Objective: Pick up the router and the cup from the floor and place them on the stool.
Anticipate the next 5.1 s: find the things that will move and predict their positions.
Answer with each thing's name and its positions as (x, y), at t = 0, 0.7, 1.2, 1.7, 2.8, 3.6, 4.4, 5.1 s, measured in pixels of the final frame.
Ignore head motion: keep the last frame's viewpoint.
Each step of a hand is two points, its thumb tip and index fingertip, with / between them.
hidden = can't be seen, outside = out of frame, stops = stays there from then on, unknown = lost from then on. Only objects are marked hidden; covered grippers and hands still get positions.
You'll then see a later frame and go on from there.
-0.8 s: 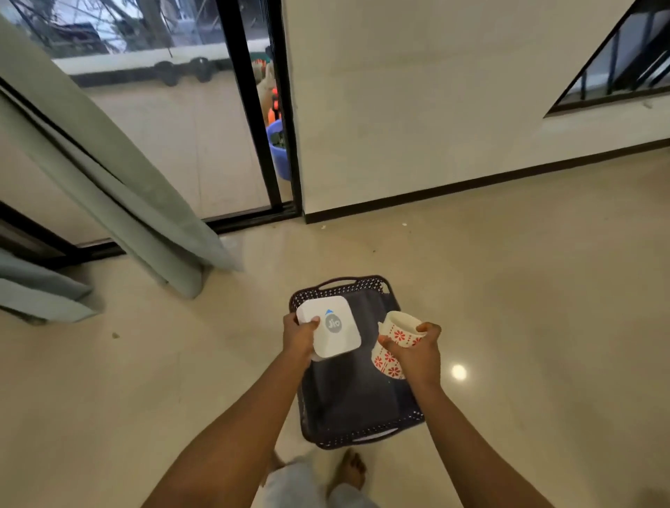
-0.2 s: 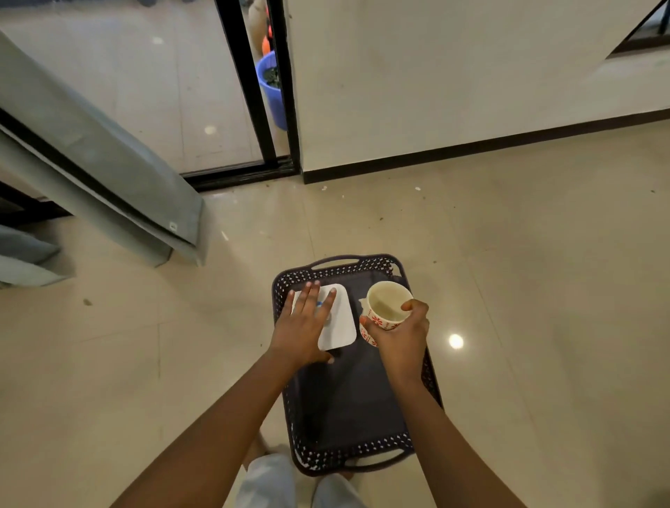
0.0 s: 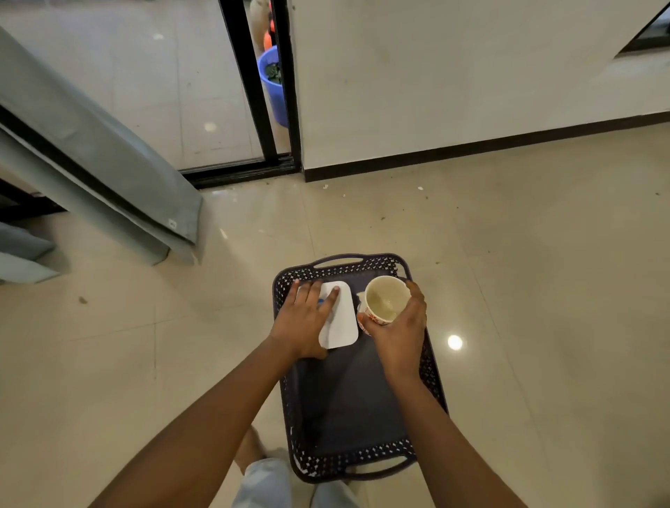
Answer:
left hand: (326, 348)/(333, 282) (293, 338)/(275, 294) (283, 345)/(259, 304) outside outside outside outside outside
right hand: (357, 315)/(406, 283) (365, 326)/(391, 276) (342, 323)/(386, 268) outside outside outside outside outside

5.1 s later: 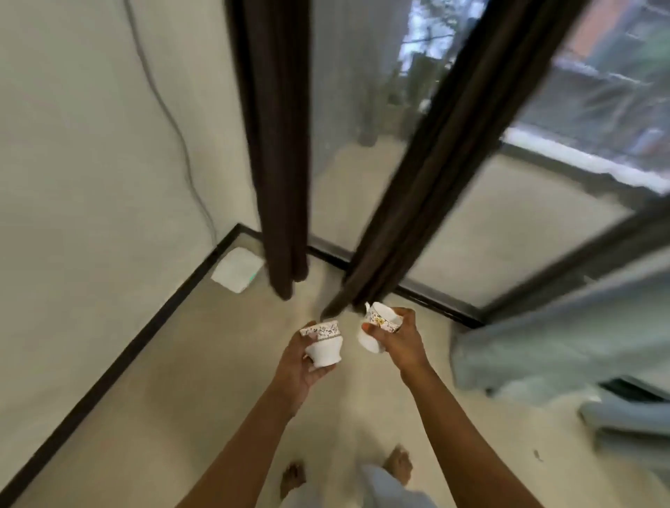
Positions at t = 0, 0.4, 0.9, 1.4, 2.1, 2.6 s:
white teacup with patterned rim: (322, 344) outside hidden hidden outside outside
white teacup with patterned rim: (379, 327) outside outside outside outside outside
left hand: (320, 338)/(324, 329) outside outside outside outside outside
right hand: (362, 327)/(388, 312) outside outside unknown

